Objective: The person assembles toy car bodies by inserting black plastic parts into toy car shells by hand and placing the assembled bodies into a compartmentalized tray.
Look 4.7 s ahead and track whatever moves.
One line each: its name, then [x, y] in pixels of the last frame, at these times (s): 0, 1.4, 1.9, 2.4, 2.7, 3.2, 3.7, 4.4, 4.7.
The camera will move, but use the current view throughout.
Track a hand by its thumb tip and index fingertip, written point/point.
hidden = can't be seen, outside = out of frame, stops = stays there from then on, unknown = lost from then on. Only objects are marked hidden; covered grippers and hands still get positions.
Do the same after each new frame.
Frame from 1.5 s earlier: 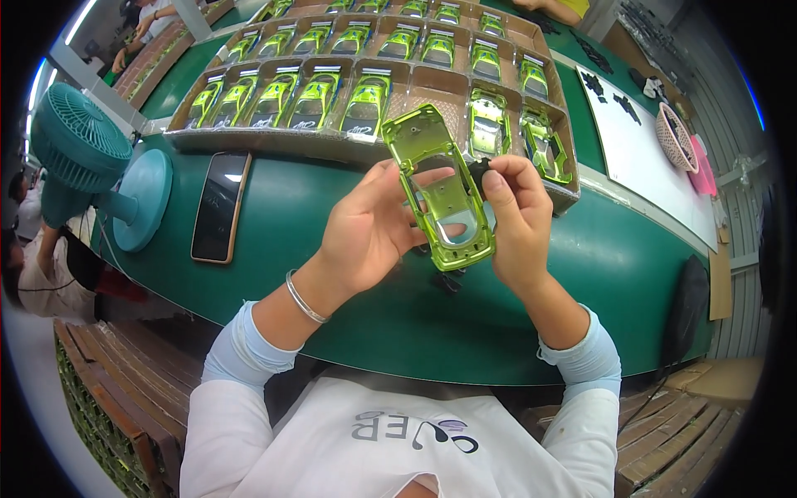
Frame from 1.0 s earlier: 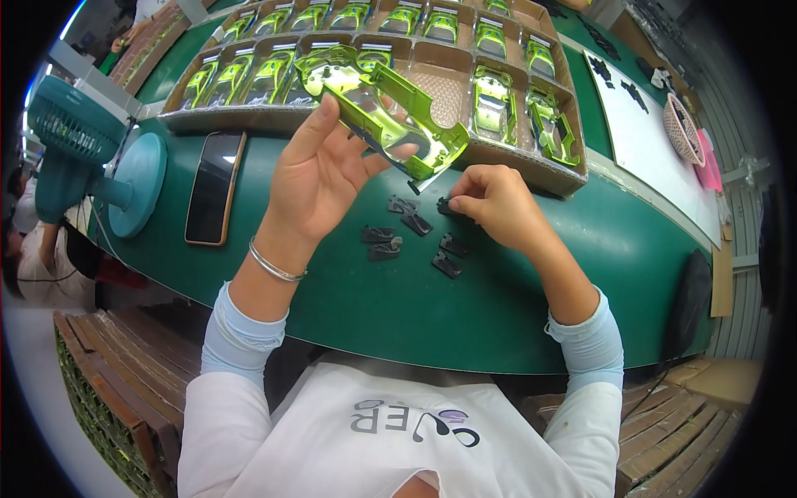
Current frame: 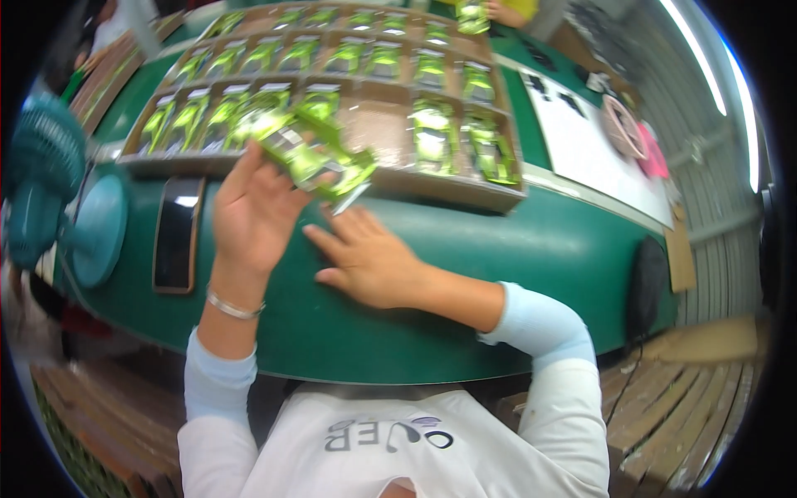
green toy car shell: [306, 152] [259, 186] [292, 188] [280, 199] [270, 204] [295, 192] [298, 195] [316, 194] [354, 227]
handful of black plastic parts: [537, 85] [532, 77] [552, 146] [524, 214] [505, 242] [443, 280] stops
small black plastic part: hidden hidden hidden hidden hidden hidden hidden [423, 240] [437, 222]
left hand: [246, 143]/[288, 121] [210, 178]/[252, 150] [237, 176]/[282, 151] [228, 181]/[276, 159] [211, 181]/[272, 158] [233, 174]/[284, 147] [237, 173]/[288, 148] [258, 179]/[305, 163] [337, 246]/[354, 202]
right hand: [322, 278]/[316, 227] [528, 80]/[530, 79] [544, 154]/[542, 149] [515, 220]/[516, 209] [498, 252]/[506, 234] [457, 259]/[459, 246] [433, 265]/[436, 255] [431, 259]/[422, 242] [448, 240]/[441, 221]

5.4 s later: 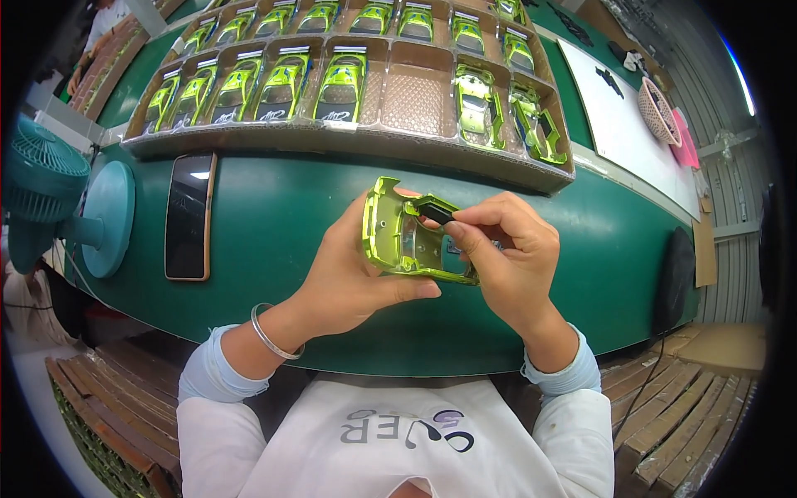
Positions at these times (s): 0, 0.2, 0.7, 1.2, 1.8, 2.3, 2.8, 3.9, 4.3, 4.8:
green toy car shell: [421, 237] [421, 238] [426, 251] [424, 249] [421, 253] [419, 249] [406, 223] [381, 246] [394, 232] [394, 206]
small black plastic part: [437, 213] [433, 215] [435, 224] [437, 227] [434, 232] [429, 225] [434, 216] hidden hidden [410, 200]
left hand: [434, 291]/[420, 198] [432, 293]/[418, 201] [436, 300]/[435, 223] [429, 302]/[428, 216] [427, 306]/[426, 219] [423, 295]/[425, 216] [359, 185]/[422, 191] [424, 225]/[440, 232] [415, 227]/[436, 223] [370, 193]/[423, 196]
right hand: [453, 227]/[460, 221] [447, 228]/[457, 222] [448, 228]/[462, 224] [439, 241]/[456, 237] [438, 249]/[445, 240] [432, 239]/[438, 242] [441, 212]/[440, 238] [404, 256]/[405, 266] [406, 244]/[399, 271] [425, 242]/[411, 260]

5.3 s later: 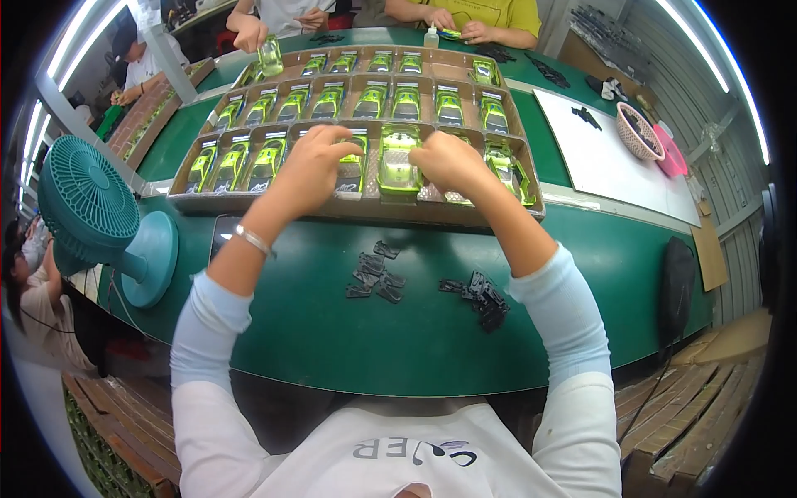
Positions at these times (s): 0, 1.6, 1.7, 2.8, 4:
green toy car shell: [350, 167] [373, 247] [371, 248] [396, 279] [383, 251]
left hand: [338, 166]/[358, 154] [400, 280]/[388, 211] [403, 285]/[384, 210] [406, 293]/[415, 253] [412, 303]/[380, 214]
right hand: [420, 161]/[430, 181] [444, 228]/[437, 221] [439, 237]/[430, 229] [393, 285]/[393, 280] [390, 283]/[390, 280]

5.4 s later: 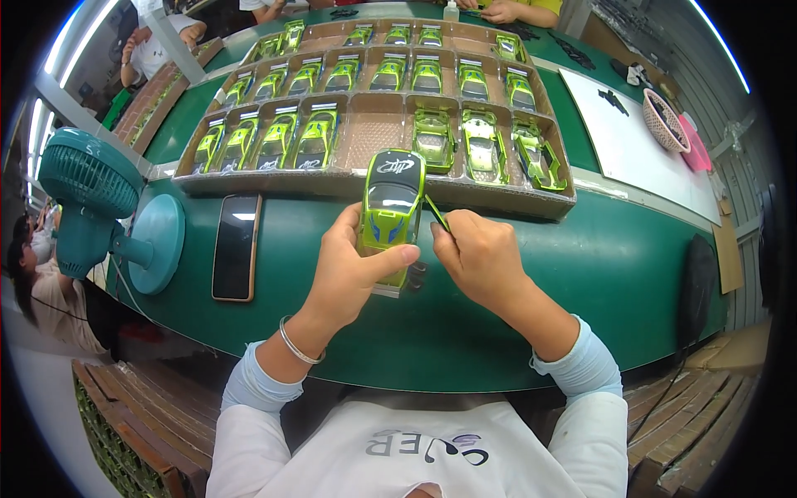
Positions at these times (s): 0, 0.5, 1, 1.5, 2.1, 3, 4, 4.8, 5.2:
green toy car shell: [392, 219] [384, 240] [375, 235] [384, 219] [371, 216] [388, 201] [427, 235] [441, 248] [436, 242]
small black plastic part: [437, 214] [428, 228] [426, 236] [425, 208] hidden hidden hidden hidden hidden
small black plastic part: hidden hidden hidden hidden [467, 270] [461, 244] [437, 216] [444, 228] [441, 224]
left hand: [417, 252]/[392, 209] [410, 237]/[443, 230] [421, 231]/[441, 229] [362, 204]/[420, 190] [360, 210]/[392, 187] [344, 186]/[388, 169] [445, 276]/[426, 205] [453, 289]/[440, 224] [446, 281]/[436, 219]
right hand: [435, 231]/[457, 241] [429, 239]/[422, 259] [418, 261]/[426, 274] [433, 227]/[437, 241] [483, 274]/[490, 263] [478, 248]/[478, 237] [455, 230]/[460, 229] [454, 238]/[457, 228] [449, 235]/[455, 228]

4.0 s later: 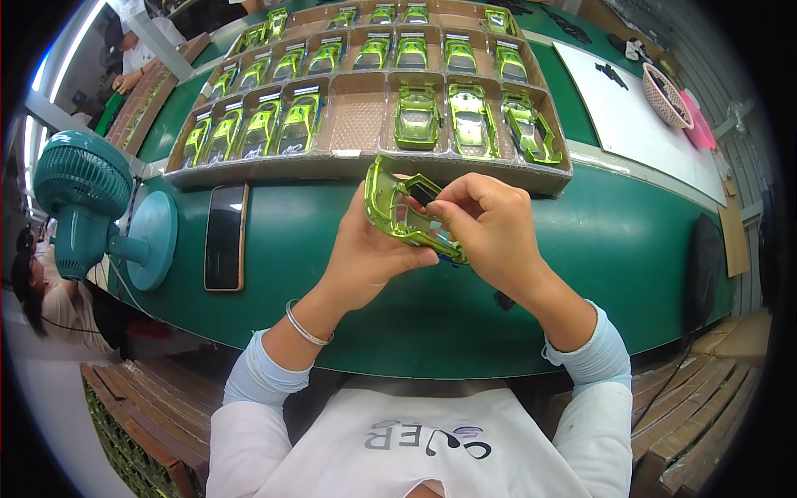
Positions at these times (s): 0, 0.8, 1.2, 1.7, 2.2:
green toy car shell: [412, 214] [428, 228] [422, 221] [419, 217] [415, 221]
left hand: [432, 257]/[410, 183] [441, 271]/[426, 202] [433, 262]/[421, 197] [429, 255]/[418, 195] [404, 219]/[423, 186]
right hand: [442, 208]/[447, 207] [441, 216]/[445, 206] [436, 214]/[443, 207] [435, 217]/[446, 218] [425, 220]/[425, 216]

